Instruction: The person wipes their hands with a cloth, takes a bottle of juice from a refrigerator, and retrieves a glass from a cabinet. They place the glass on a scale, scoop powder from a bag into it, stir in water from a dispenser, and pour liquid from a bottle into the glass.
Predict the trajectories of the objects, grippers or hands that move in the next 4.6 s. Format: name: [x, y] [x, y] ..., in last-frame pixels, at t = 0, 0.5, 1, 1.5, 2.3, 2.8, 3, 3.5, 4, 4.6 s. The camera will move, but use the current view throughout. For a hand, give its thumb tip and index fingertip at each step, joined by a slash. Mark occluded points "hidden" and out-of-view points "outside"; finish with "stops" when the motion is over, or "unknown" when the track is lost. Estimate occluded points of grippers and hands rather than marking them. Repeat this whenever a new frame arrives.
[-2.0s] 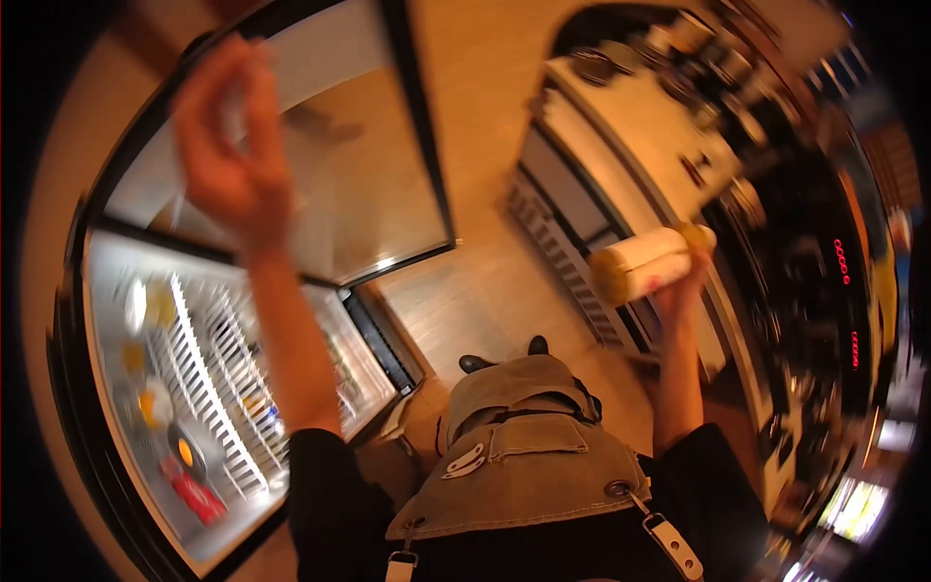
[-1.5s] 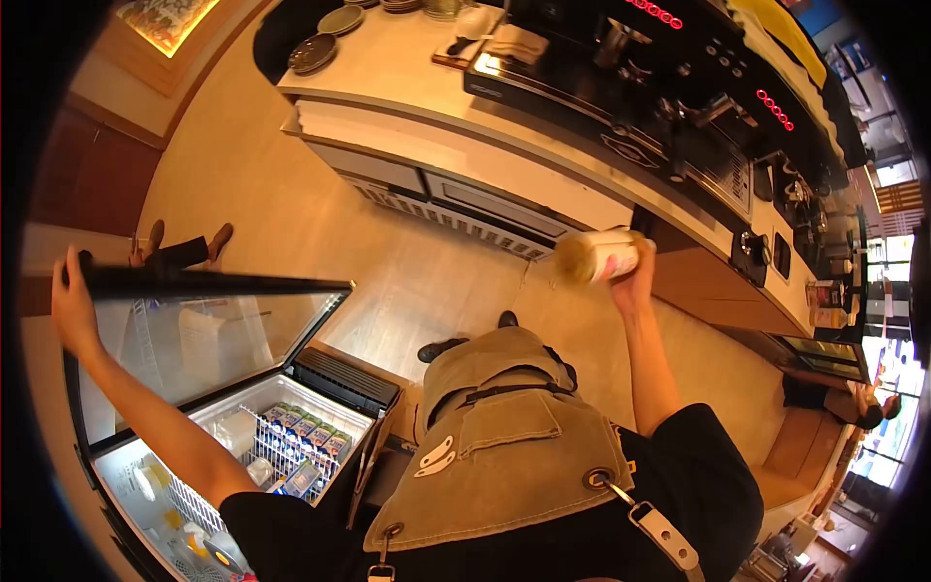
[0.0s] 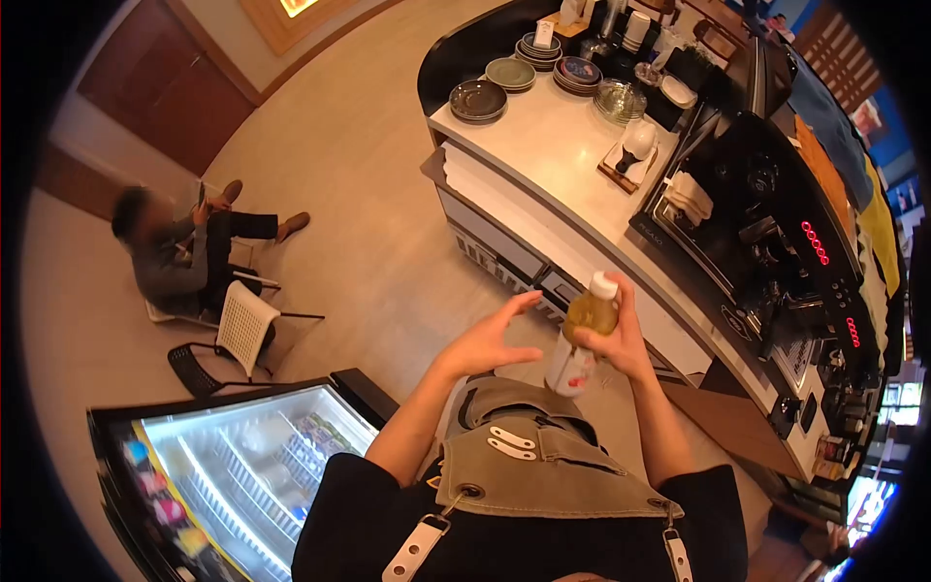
juice bottle with white label: [582, 338] [473, 153] [475, 152] hidden hidden hidden hidden hidden hidden hidden
wooden cabinet door: hidden hidden hidden outside outside outside outside outside outside [739, 567]
wooden cabinet door: hidden hidden hidden outside outside outside outside outside outside [707, 574]
left hand: [540, 354]/[539, 294] [499, 176]/[464, 152] [503, 175]/[464, 156] [627, 462]/[631, 449] [750, 513]/[752, 506] [751, 559]/[751, 555] [760, 575]/[760, 570] outside outside outside
right hand: [576, 334]/[605, 274] [570, 350]/[591, 327] [558, 465]/[553, 454] [575, 510]/[570, 498] [660, 564]/[655, 560] outside outside outside outside [746, 581]/outside

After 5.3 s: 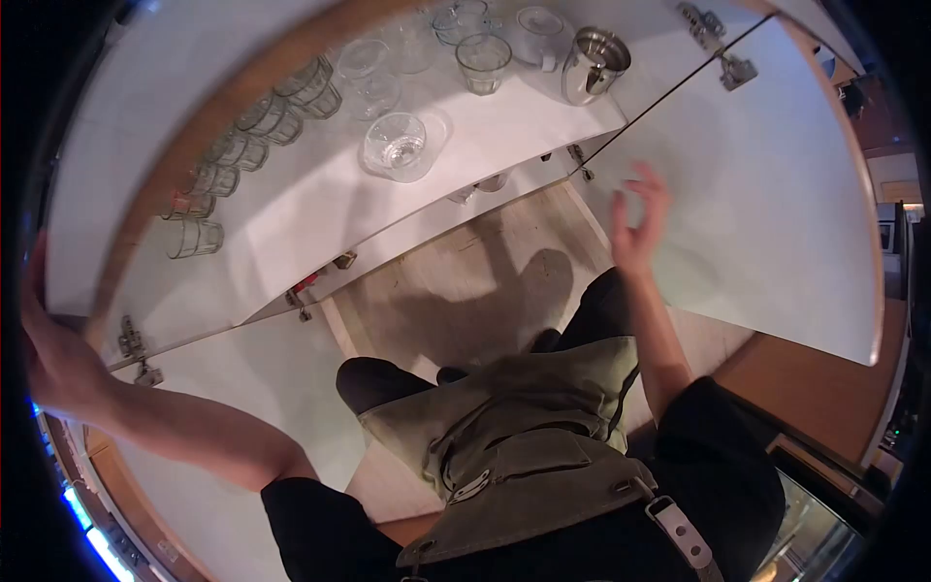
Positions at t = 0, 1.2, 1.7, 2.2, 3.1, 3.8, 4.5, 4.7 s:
right hand: [622, 196]/[629, 185] [385, 415]/[398, 396] [418, 386]/[406, 371] [426, 201]/[448, 142] unknown

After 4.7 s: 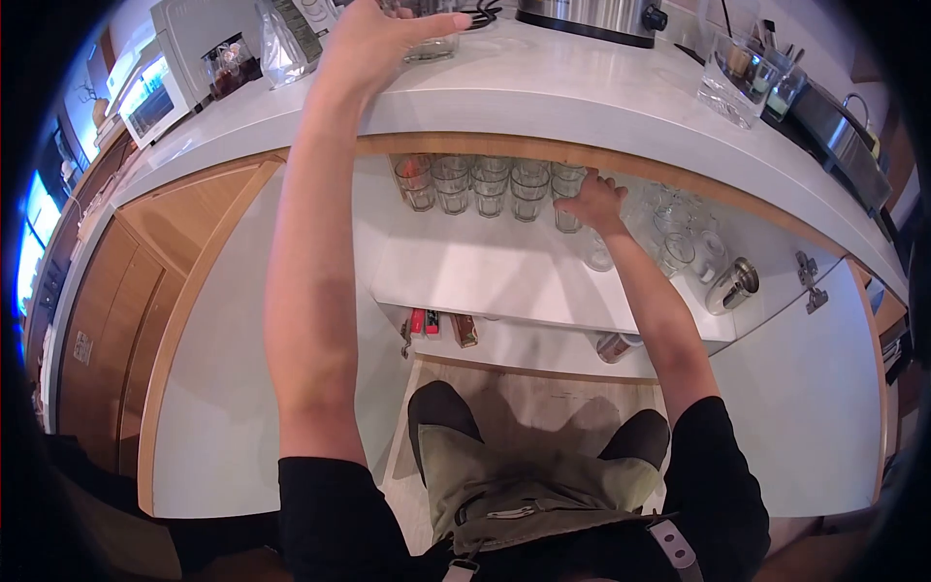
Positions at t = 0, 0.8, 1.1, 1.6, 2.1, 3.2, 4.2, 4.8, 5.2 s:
wooden cabinet door: [225, 375] [225, 375] [225, 375] [225, 375] [278, 381] [174, 78] hidden hidden hidden
wooden cabinet door: [800, 396] [800, 396] [800, 396] [800, 396] [796, 429] [637, 208] outside hidden hidden
faceted glass tumbler: [428, 29] [420, 5] [419, 4] outside outside outside outside outside outside
faceted glass tumbler: [567, 198] [861, 185] [817, 122] [809, 114] stops
small black digital scale: hidden hidden hidden hidden [268, 50] [268, 50] [219, 102] [440, 25] [445, 33]
left hand: [468, 16]/[421, 12] outside outside [260, 11]/[257, 34] [225, 524]/[217, 513] [246, 23]/[273, 29] [224, 124]/[193, 110] [473, 36]/[400, 15] [482, 30]/[394, 22]

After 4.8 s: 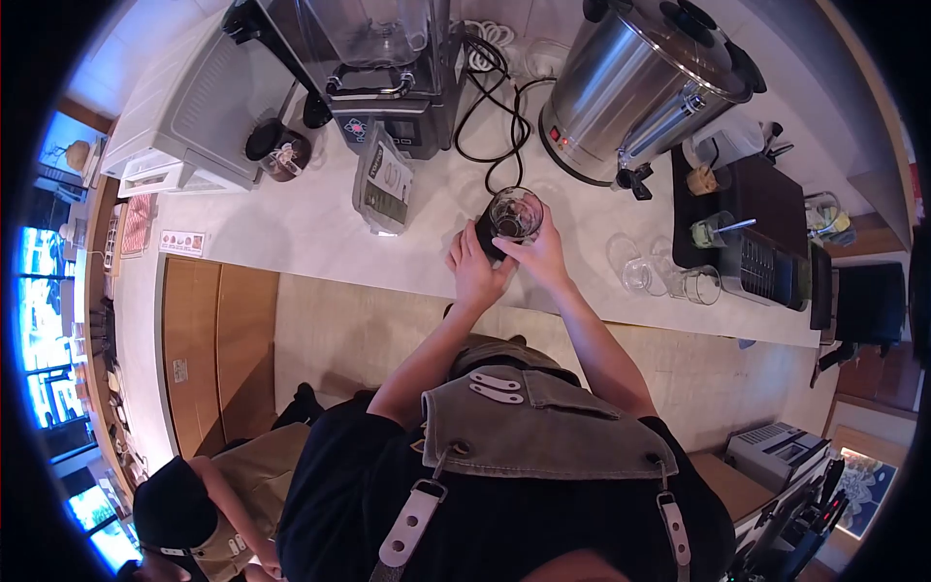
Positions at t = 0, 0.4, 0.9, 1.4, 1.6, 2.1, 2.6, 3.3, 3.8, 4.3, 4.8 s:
silver bag of green powder: [383, 180] [383, 180] [383, 180] [383, 180] [383, 180] [383, 180] [383, 180] [383, 180] [381, 180] [368, 206] [360, 192]
long metal spoon: hidden hidden hidden hidden hidden hidden [756, 135] [735, 182] [672, 282] [394, 166] [381, 165]
left hand: [513, 261]/[470, 221] [518, 254]/[463, 214] [518, 254]/[467, 215] [512, 257]/[463, 219] [492, 273]/[456, 233] [418, 274]/[409, 268] [490, 385]/[485, 388] [367, 277]/[361, 272] [372, 160]/[366, 169] [355, 182]/[371, 192] [339, 185]/[334, 195]
right hand: [496, 242]/[525, 197] [529, 262]/[555, 228] [566, 276]/[566, 263] [567, 285]/[569, 273] [595, 301]/[593, 288] [780, 165]/[779, 159] [755, 137]/[754, 135] [823, 152]/[821, 141] [602, 317]/[613, 291] [362, 193]/[371, 191] [374, 186]/[386, 188]

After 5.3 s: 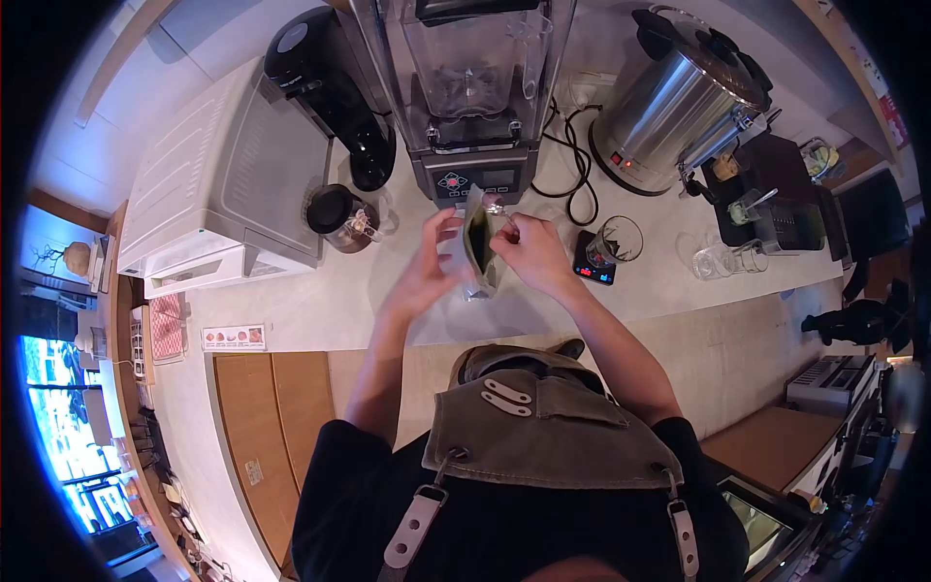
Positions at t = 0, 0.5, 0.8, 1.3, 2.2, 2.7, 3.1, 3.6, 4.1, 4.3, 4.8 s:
long metal spoon: [499, 215] [492, 238] [513, 230] [530, 322] [544, 414] [555, 424] [559, 418] [559, 431] [556, 427] [557, 431] [567, 408]
left hand: [476, 276]/[450, 209] [498, 304]/[461, 226] [475, 299]/[435, 231] [439, 332]/[424, 320] [532, 418]/[540, 409] [535, 407]/[538, 403] [550, 407]/[554, 408] [525, 402]/[531, 404] [545, 407]/[548, 412] [539, 406]/[543, 412] [529, 417]/[526, 413]
right hand: [496, 242]/[506, 240] [496, 261]/[506, 253] [513, 250]/[526, 247] [734, 429]/[724, 421] [549, 423]/[549, 430] [562, 434]/[558, 434] [566, 431]/[563, 429] [566, 438]/[563, 440] [563, 435]/[561, 434] [566, 440]/[564, 438] [572, 422]/[569, 427]

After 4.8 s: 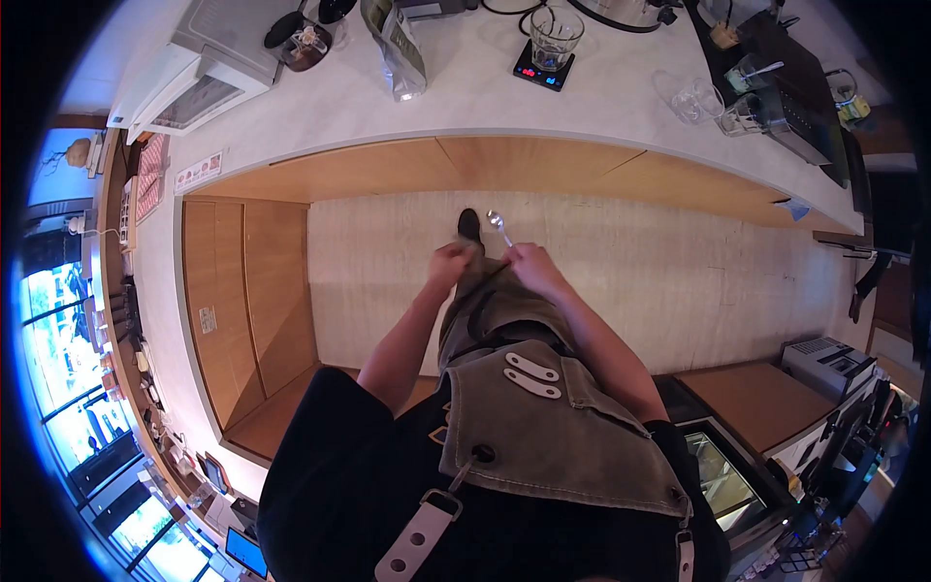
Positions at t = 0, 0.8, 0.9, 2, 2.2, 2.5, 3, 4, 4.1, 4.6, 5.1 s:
silver bag of green powder: [394, 47] [394, 47] [394, 47] [394, 47] [394, 47] [399, 45] [402, 57] [425, 14] [429, 10] [458, 1] [481, 26]
long metal spoon: [505, 234] [525, 152] [520, 117] outside outside [462, 1] [514, 30] outside outside outside outside
left hand: [470, 253]/[468, 250] [524, 141]/[537, 146] [522, 113]/[539, 121] [386, 27]/[412, 18] [359, 78]/[334, 38] [399, 77]/[374, 23] [410, 71]/[414, 47] [397, 15]/outside [400, 9]/outside [434, 5]/outside [457, 32]/outside
right hand: [508, 251]/[507, 262] [586, 288]/[588, 284] [567, 293]/[577, 290] outside outside [467, 4]/[463, 3] [530, 49]/[531, 31] outside outside outside [521, 2]/[515, 2]

